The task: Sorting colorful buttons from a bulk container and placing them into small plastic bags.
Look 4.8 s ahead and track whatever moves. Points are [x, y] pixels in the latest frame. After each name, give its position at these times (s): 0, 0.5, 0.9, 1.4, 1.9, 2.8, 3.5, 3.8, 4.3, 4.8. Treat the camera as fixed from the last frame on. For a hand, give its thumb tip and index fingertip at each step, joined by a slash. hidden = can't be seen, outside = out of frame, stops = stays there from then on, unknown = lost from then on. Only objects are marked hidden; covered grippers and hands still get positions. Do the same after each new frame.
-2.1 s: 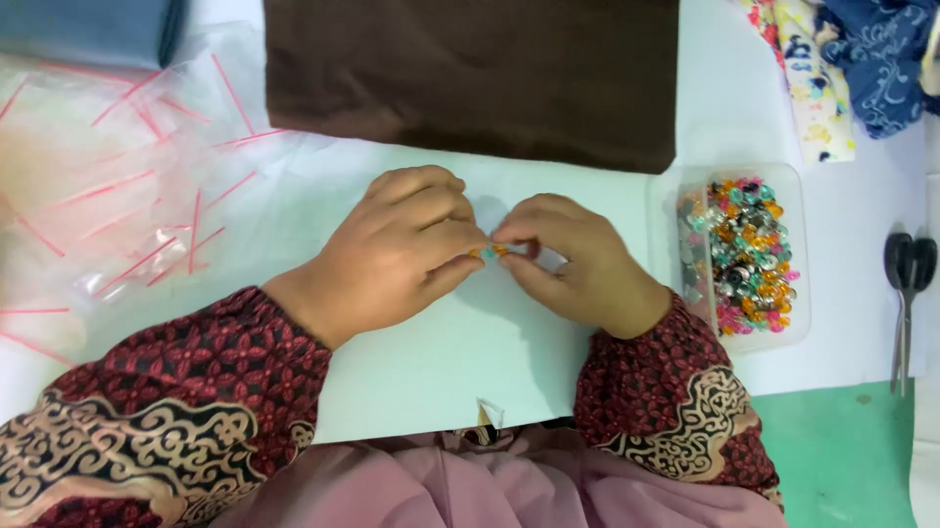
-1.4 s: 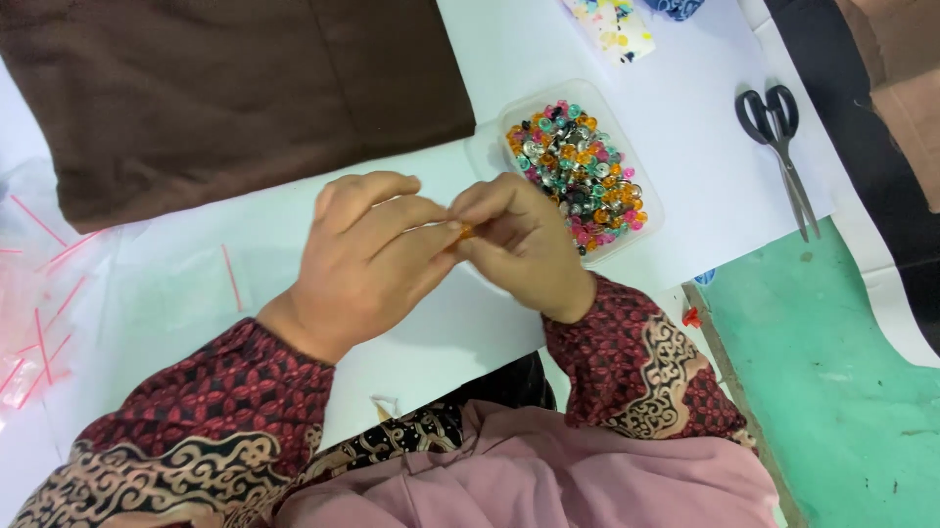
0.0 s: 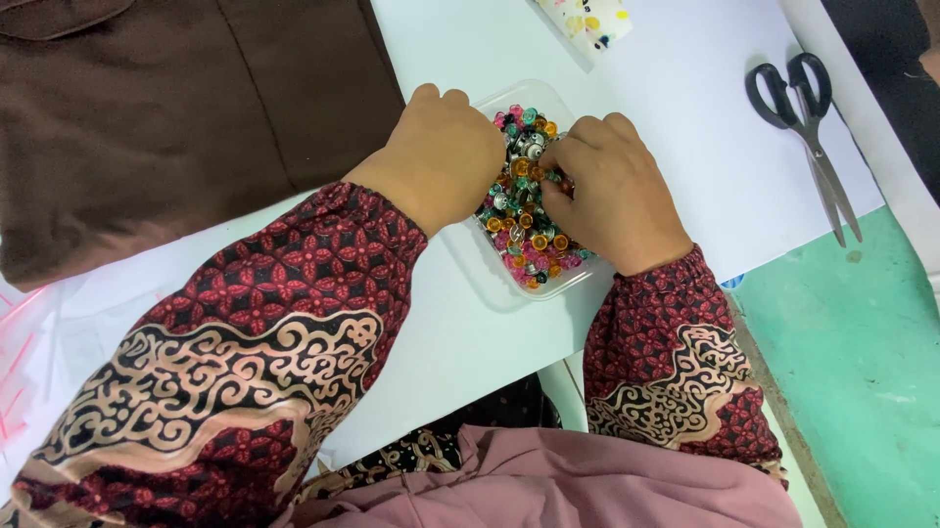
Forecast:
teal button: hidden hidden [472, 144] [449, 158] [207, 265] hidden hidden hidden hidden hidden
teal button: hidden hidden hidden [549, 167] [318, 289] [264, 280] [257, 296] [240, 288] hidden hidden
left hand: [454, 168]/[461, 187] [463, 141]/[479, 150] [458, 147]/[494, 137] [444, 164]/[481, 151] [210, 270]/[217, 261] [220, 308]/[251, 294] [195, 327]/[239, 299] [183, 307]/[209, 288] [407, 199]/[432, 199] [475, 127]/[487, 127]
right hand: [557, 179]/[547, 169] [555, 173]/[549, 161] [552, 175]/[547, 161] [551, 173]/[540, 164] [330, 286]/[327, 280] [283, 282]/[263, 278] [277, 286]/[248, 293] [271, 291]/[252, 283] [553, 189]/[541, 168] [554, 192]/[556, 173]

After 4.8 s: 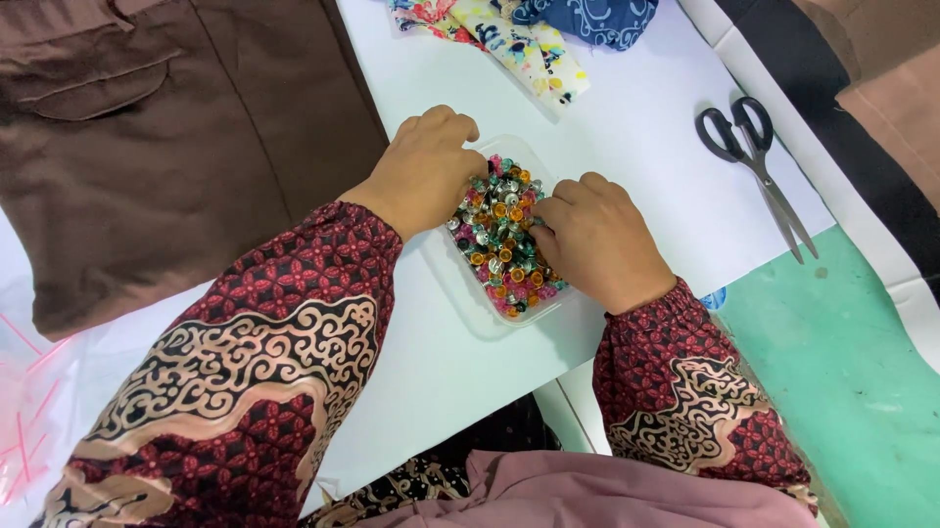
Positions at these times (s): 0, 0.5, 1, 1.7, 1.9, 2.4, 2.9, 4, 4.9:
teal button: hidden [348, 256] [236, 328] [259, 337] [259, 342] [257, 342] hidden hidden hidden
left hand: [466, 176]/[477, 176] [339, 264]/[341, 246] [236, 331]/[234, 325] [237, 343]/[253, 335] [237, 346]/[257, 336] [233, 346]/[256, 335] [231, 341]/[245, 331] [437, 185]/[451, 197] [452, 189]/[449, 198]
right hand: [538, 229]/[538, 213] [475, 278]/[455, 269] [274, 314]/[259, 315] [272, 309]/[238, 320] [272, 313]/[236, 325] [283, 304]/[242, 316] [278, 311]/[239, 323] [515, 158]/[506, 149] [516, 172]/[505, 161]

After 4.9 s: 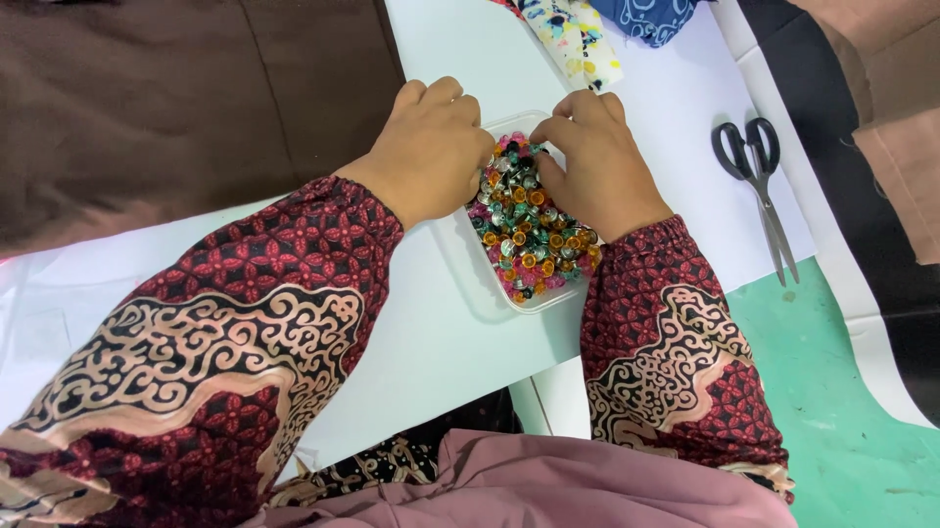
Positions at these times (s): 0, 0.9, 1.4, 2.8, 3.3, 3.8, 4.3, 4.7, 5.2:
teal button: hidden [207, 275] [226, 284] hidden hidden hidden hidden hidden hidden
teal button: [535, 148] [239, 250] [271, 265] [271, 282] hidden hidden hidden hidden hidden
left hand: [471, 161]/[465, 170] [204, 280]/[206, 273] [219, 286]/[228, 281] [208, 281]/[227, 287] [219, 297]/[238, 289] [231, 301]/[241, 290] [226, 320]/[239, 305] [169, 319]/[188, 298] [8, 326]/[5, 309]
right hand: [541, 154]/[533, 140] [248, 258]/[240, 250] [294, 259]/[258, 255] [287, 303]/[247, 279] [285, 248]/[248, 254] [289, 273]/[255, 284] [290, 276]/[256, 285] [290, 264]/[249, 272] [112, 381]/[88, 353]

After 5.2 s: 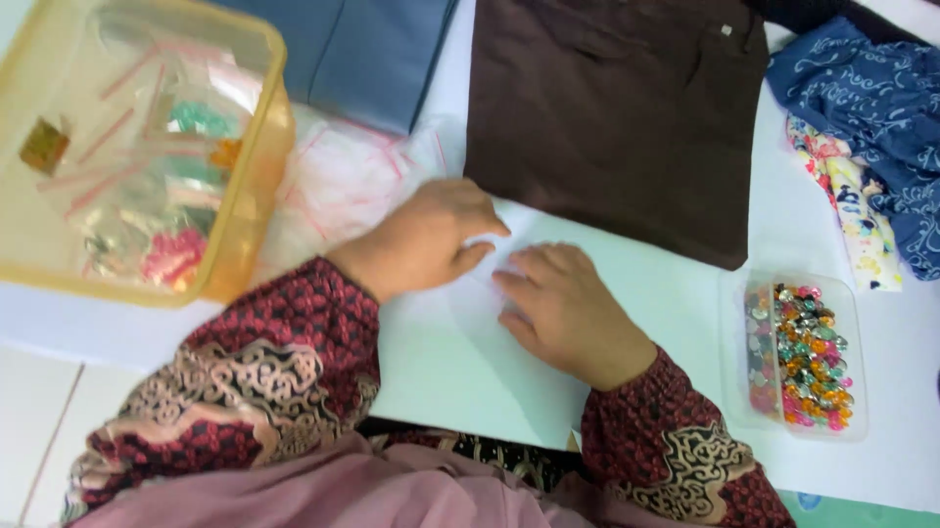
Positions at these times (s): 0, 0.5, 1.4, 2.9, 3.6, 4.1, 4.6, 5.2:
small clear zip bag with red seal: hidden hidden [610, 230] [633, 230] [611, 221] [606, 218] [613, 219] [610, 228]
left hand: [491, 246]/[502, 237] [497, 231]/[508, 219] [598, 217]/[604, 221] [600, 240]/[614, 240] [591, 244]/[616, 218] [599, 251]/[629, 238] [619, 276]/[647, 248] [577, 206]/[583, 184]
right hand: [503, 312]/[497, 285] [516, 285]/[514, 281] [623, 242]/[618, 235] [613, 252]/[609, 261] [610, 253]/[615, 261] [608, 253]/[616, 247] [627, 252]/[623, 267] [641, 239]/[638, 263]

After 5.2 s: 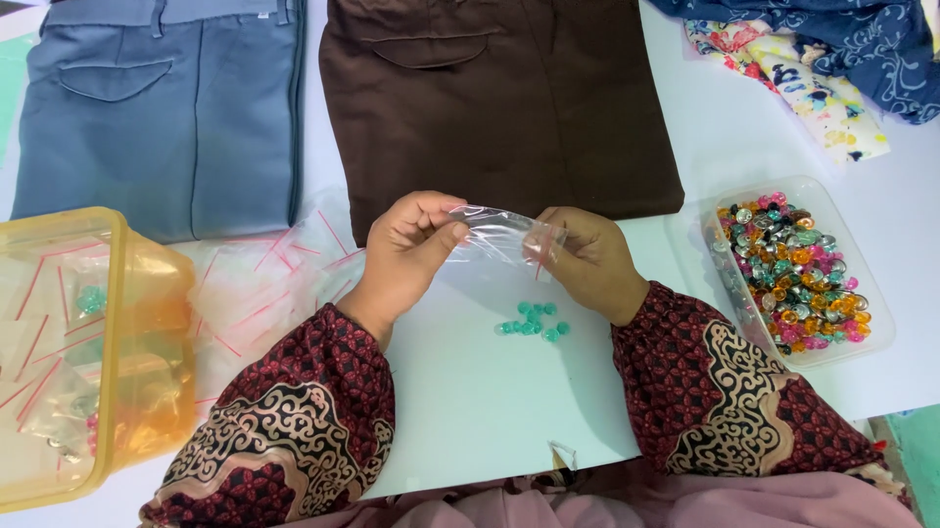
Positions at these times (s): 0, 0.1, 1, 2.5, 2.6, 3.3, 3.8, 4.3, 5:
small clear zip bag with red seal: [501, 238] [503, 237] [508, 266] [489, 256] [496, 264] [496, 268] [486, 257] [503, 279] [475, 306]
left hand: [464, 227]/[460, 204] [465, 225]/[460, 203] [521, 290]/[527, 243] [505, 278]/[495, 219] [508, 289]/[506, 227] [517, 298]/[509, 238] [508, 284]/[497, 225] [522, 310]/[518, 247] [503, 337]/[490, 272]
right hand: [530, 239]/[540, 261] [527, 237]/[540, 261] [524, 254]/[536, 276] [541, 278]/[534, 273] [538, 269]/[530, 263] [530, 261]/[535, 261] [554, 345]/[565, 336] [544, 287]/[545, 274] [533, 341]/[516, 314]

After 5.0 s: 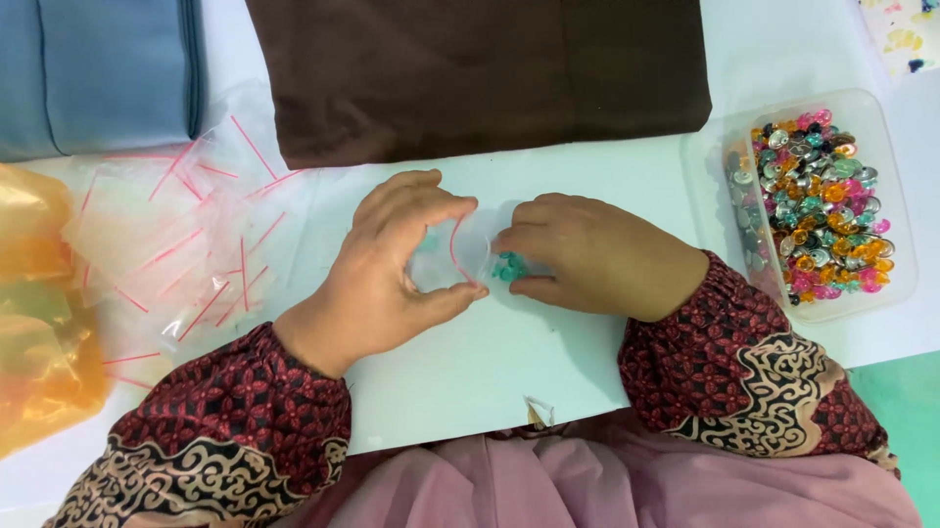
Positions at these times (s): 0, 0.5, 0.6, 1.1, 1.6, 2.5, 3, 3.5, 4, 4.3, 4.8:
small clear zip bag with red seal: [449, 251] [452, 245] [452, 245] [458, 257] [395, 213] [459, 270] [392, 203] [465, 270] [418, 233] [406, 211] [474, 278]
left hand: [482, 286]/[468, 209] [477, 282]/[466, 206] [477, 283]/[466, 207] [489, 296]/[479, 216] [435, 244]/[395, 158] [495, 306]/[482, 222] [435, 237]/[384, 144] [499, 305]/[486, 224] [463, 269]/[429, 177] [447, 242]/[409, 156] [506, 322]/[495, 233]
right hand: [517, 287]/[498, 256] [525, 255]/[507, 261] [528, 251]/[509, 258] [511, 262]/[491, 254] [511, 249]/[505, 241] [519, 275]/[514, 268] [501, 303]/[517, 299] [511, 283]/[509, 269] [483, 282]/[454, 288] [499, 288]/[478, 295] [526, 300]/[520, 302]

